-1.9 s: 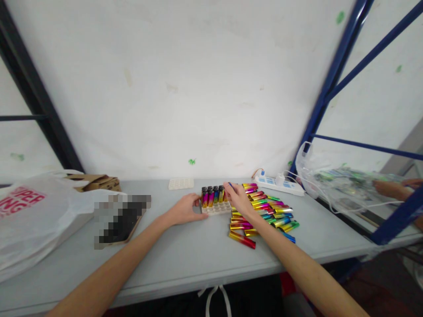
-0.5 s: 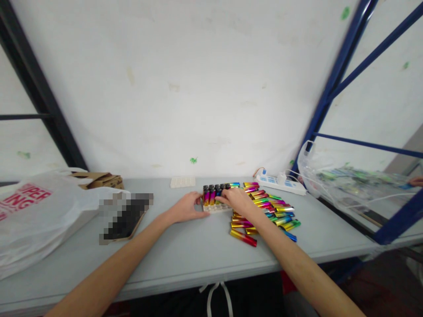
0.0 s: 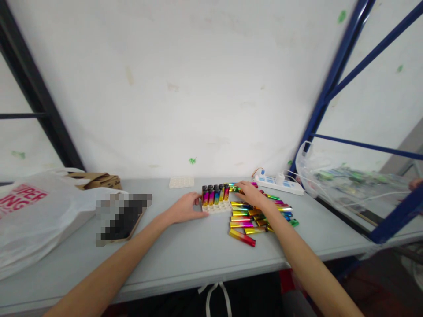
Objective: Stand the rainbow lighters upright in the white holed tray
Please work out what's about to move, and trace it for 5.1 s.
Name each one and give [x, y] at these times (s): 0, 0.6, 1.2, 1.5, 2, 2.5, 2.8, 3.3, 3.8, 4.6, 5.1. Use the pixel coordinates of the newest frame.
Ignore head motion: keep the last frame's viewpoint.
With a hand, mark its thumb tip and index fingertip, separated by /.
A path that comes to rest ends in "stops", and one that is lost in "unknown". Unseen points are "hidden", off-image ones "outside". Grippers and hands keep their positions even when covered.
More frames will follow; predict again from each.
green-gold lighter: hidden [234, 184] [235, 182] [241, 183] [244, 185] [240, 187] [238, 186] [229, 194] [225, 199] [224, 198] [225, 193]
right hand: [236, 193]/[233, 188] [238, 185]/[237, 187] [236, 186]/[234, 181] [237, 176]/[234, 174] [237, 175]/[239, 187] [233, 180]/[237, 192] [234, 175]/[229, 189] [221, 190]/[226, 195] [222, 192]/[227, 199] [220, 194]/[230, 199] [228, 187]/[226, 182]

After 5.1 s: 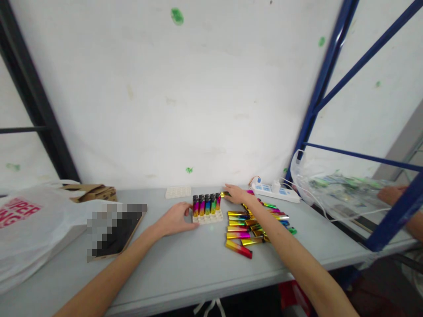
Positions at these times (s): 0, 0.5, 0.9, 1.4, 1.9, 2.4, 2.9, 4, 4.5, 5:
white holed tray: [208, 218] [205, 218] [211, 216] [210, 219] [214, 219] [214, 218] [213, 218] [211, 219] [212, 219] [217, 214]
green-gold lighter: [225, 195] [230, 189] [236, 183] [228, 189] [228, 196] [230, 197] [234, 189] [224, 201] stops
blue-gold lighter: hidden hidden hidden hidden hidden hidden hidden [240, 196] [233, 187] [238, 186]
left hand: [198, 224]/[192, 215] [197, 224]/[190, 214] [202, 223]/[195, 215] [201, 226]/[194, 217] [206, 225]/[198, 217] [206, 225]/[197, 217] [205, 225]/[198, 216] [202, 226]/[194, 216] [203, 225]/[195, 217] [210, 220]/[202, 213]

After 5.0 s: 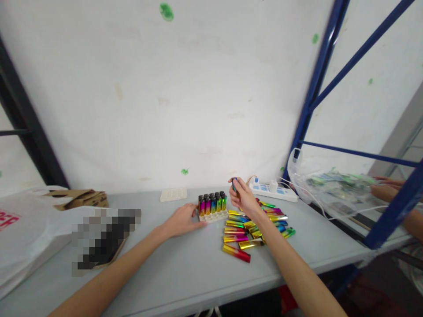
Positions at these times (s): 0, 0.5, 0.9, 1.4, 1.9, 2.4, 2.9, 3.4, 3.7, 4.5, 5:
blue-gold lighter: [235, 188] [229, 195] [228, 197] [221, 199] [211, 207] [204, 211] stops
magenta-gold lighter: hidden hidden hidden hidden hidden hidden [241, 192] [239, 190] [233, 185] [221, 201] [220, 204]
right hand: [233, 181]/[231, 184] [222, 193]/[226, 204] [220, 193]/[226, 206] [214, 199]/[217, 203] [204, 209]/[210, 213] [198, 214]/[209, 216] [243, 193]/[241, 194] [236, 193]/[237, 196] [227, 185]/[227, 183] [218, 190]/[222, 208] [218, 195]/[222, 209]

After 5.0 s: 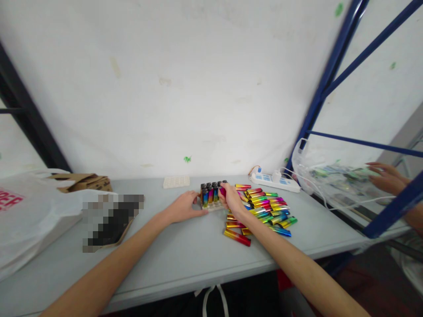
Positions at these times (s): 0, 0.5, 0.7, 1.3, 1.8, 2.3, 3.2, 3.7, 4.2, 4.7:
magenta-gold lighter: [223, 191] [223, 191] [219, 187] [208, 200] stops
pink-gold lighter: hidden hidden hidden hidden hidden hidden [237, 178] [238, 177] [234, 182] [229, 187]
right hand: [221, 182]/[224, 196] [221, 182]/[222, 197] [220, 180]/[212, 192] [210, 193]/[213, 193] [209, 198]/[208, 196] [222, 184]/[225, 192] [241, 179]/[239, 179] [240, 168]/[237, 173] unknown

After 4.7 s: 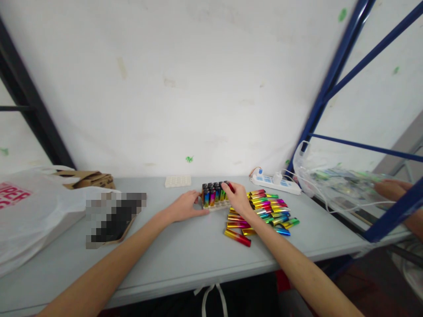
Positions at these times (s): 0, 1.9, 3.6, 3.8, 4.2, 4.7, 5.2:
pink-gold lighter: [231, 188] [215, 198] stops
red-gold lighter: hidden hidden hidden hidden hidden [230, 183] [221, 198]
right hand: [223, 184]/[229, 195] [235, 180]/[235, 186] unknown

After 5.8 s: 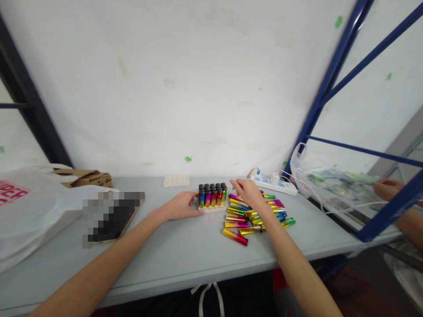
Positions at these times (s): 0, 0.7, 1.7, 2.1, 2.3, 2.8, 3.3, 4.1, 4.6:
magenta-gold lighter: hidden [235, 188] [236, 187] [236, 187] [234, 188] [236, 181] [226, 197] stops
gold rainbow lighter: hidden hidden hidden hidden hidden hidden hidden [238, 199] [236, 188]
right hand: [230, 186]/[233, 193] [238, 190]/[234, 185] unknown

